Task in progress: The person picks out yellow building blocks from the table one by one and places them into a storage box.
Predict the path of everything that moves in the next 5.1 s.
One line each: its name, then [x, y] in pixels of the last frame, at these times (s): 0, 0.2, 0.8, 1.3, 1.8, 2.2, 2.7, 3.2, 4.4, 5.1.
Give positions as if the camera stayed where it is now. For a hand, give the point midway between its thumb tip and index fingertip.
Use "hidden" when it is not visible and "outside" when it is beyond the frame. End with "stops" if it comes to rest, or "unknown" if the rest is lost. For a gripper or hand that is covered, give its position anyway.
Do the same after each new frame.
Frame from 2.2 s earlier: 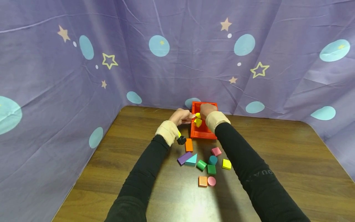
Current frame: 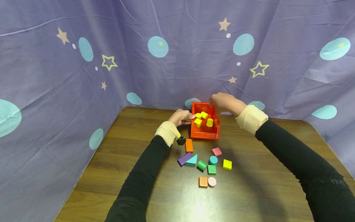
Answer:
right hand: [212, 110] [213, 113] [214, 122] [217, 136] [218, 149] [216, 157] [218, 164] stops

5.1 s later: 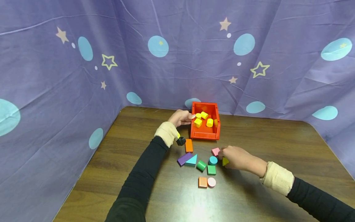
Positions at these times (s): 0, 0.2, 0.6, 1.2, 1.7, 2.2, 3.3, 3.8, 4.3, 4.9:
yellow square block: [226, 162] [226, 161] [226, 155] [224, 136] [220, 127] [213, 121] [203, 115] hidden hidden [206, 125]
right hand: [219, 164] [220, 163] [219, 158] [217, 139] [213, 130] [206, 124] [199, 120] [199, 122] [199, 123] [197, 125]

